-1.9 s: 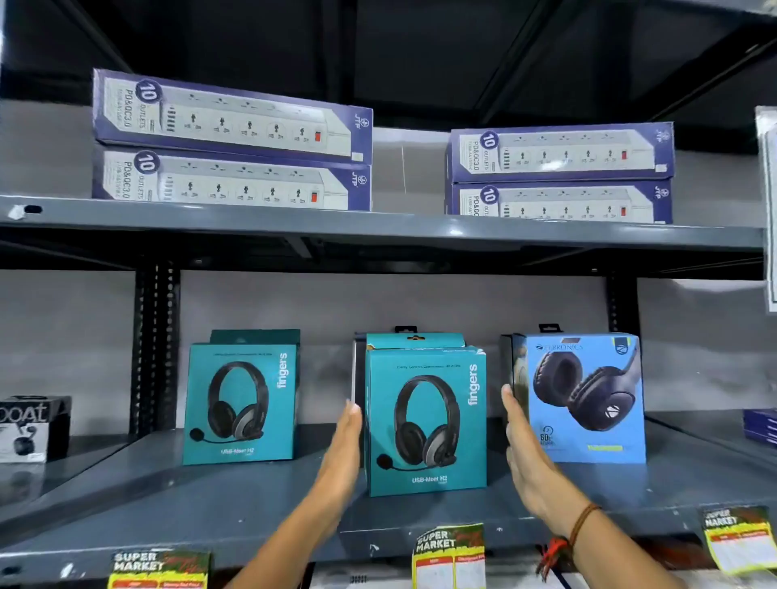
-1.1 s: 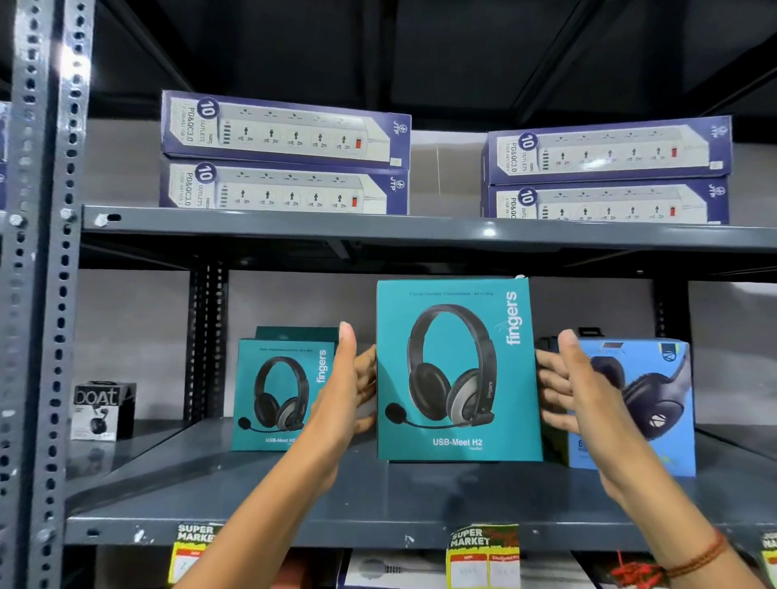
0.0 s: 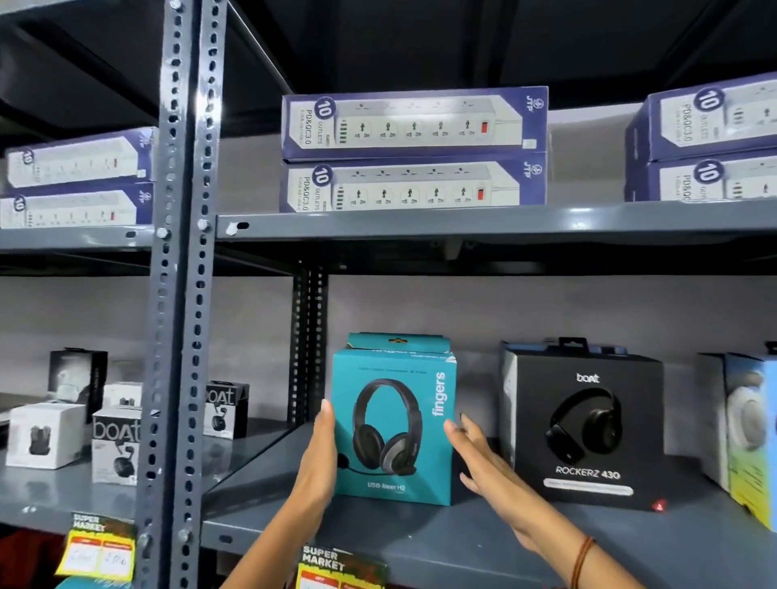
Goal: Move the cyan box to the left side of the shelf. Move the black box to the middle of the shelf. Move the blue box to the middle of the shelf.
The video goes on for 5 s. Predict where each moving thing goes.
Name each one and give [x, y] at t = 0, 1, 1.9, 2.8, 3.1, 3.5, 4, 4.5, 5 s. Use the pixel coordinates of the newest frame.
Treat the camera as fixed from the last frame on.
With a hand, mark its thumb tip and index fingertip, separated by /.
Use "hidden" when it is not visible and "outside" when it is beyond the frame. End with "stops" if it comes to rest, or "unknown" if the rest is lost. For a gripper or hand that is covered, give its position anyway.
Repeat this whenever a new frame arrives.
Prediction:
cyan Fingers headset box: [393, 425] [334, 356] stops
black boAt Rockerz headphone box: [585, 427] [593, 431] [502, 420] [423, 450] stops
blue Zebronics headphone box: [750, 437] [750, 437] [750, 437] [750, 437] [750, 437] [750, 437] outside outside [694, 411]
left hand: [333, 396]/[357, 404] [538, 411]/[515, 410] [444, 409]/[428, 420] [452, 409]/[399, 346] [729, 287]/[676, 265] [776, 394]/[742, 398] [774, 394]/outside [719, 346]/[765, 393] [579, 378]/[597, 389]
right hand: [456, 420]/[459, 399] [681, 414]/[658, 413] [673, 398]/[622, 405] [636, 416]/[614, 376] outside outside outside outside outside/[740, 399]

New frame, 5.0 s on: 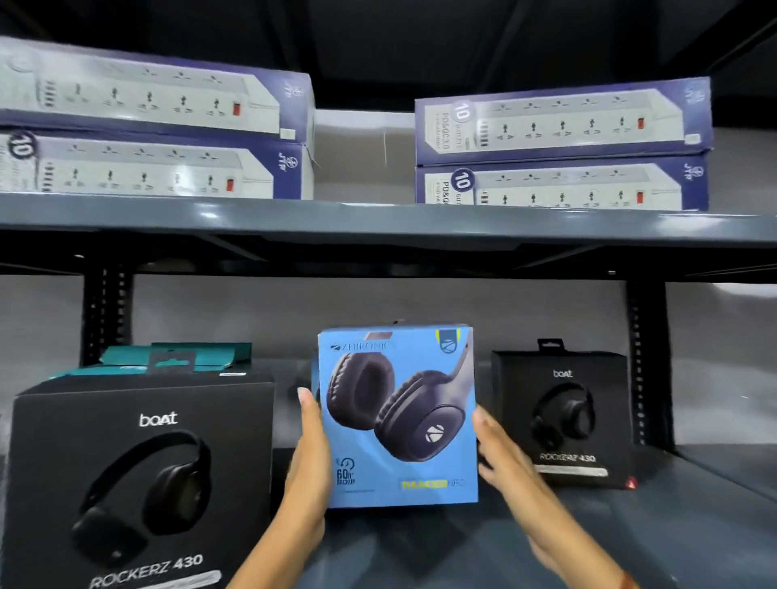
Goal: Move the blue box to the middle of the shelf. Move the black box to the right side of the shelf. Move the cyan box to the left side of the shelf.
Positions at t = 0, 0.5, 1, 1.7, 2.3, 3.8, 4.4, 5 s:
cyan Fingers headset box: [140, 362] [140, 362] [140, 362] [140, 362] [140, 362] [140, 362] [201, 454] [203, 451]
black boAt Rockerz headphone box: [143, 488] [143, 488] [143, 488] [143, 497] [306, 414] [527, 427] stops
blue Zebronics headphone box: [398, 415] [370, 434] stops
left hand: [306, 388]/[356, 394] [294, 400]/[321, 415] [179, 336]/[156, 285] outside/[30, 468] [60, 356]/[222, 362] [423, 352]/[396, 314] [65, 463]/[69, 405] [95, 494]/[120, 444]
right hand: [476, 415]/[460, 397] [428, 432]/[429, 406] [368, 354]/[392, 326] [238, 446]/[261, 428] [446, 391]/[420, 374] [599, 347]/[631, 312] [146, 467]/[228, 397] [155, 490]/[195, 418]

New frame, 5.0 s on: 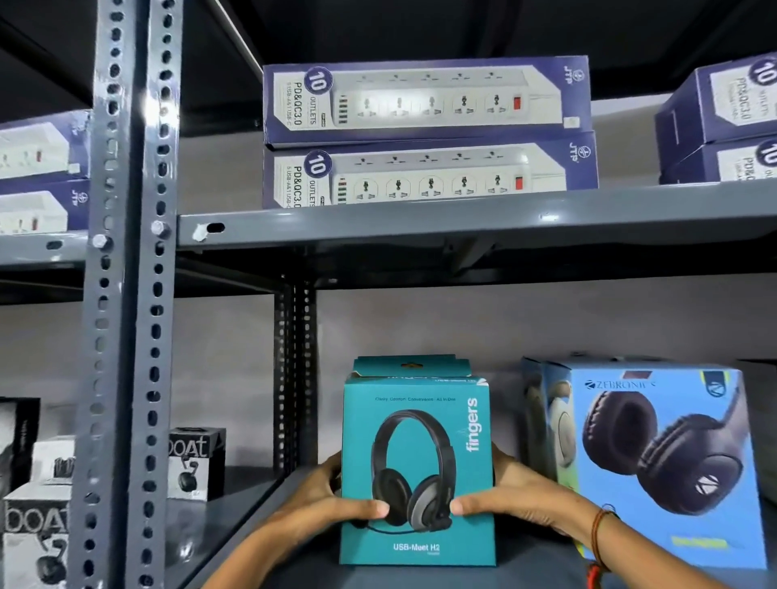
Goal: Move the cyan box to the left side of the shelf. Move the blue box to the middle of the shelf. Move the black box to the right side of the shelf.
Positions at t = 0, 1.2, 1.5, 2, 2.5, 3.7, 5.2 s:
cyan Fingers headset box: [418, 470] [393, 480] stops
black boAt Rockerz headphone box: [762, 425] [762, 425] [762, 425] [762, 425] [762, 425] outside outside
blue Zebronics headphone box: [662, 464] [662, 464] [657, 464] [652, 464] [665, 474] [628, 473] [628, 473]
left hand: [386, 517]/[376, 462] [672, 497]/[562, 373] [644, 519]/[596, 453] [631, 507]/[598, 465] [642, 525]/[610, 481] outside outside
right hand: [452, 517]/[446, 436] [776, 429]/outside [739, 497]/[699, 423] [704, 492]/[668, 435] [729, 510]/[689, 444] outside outside

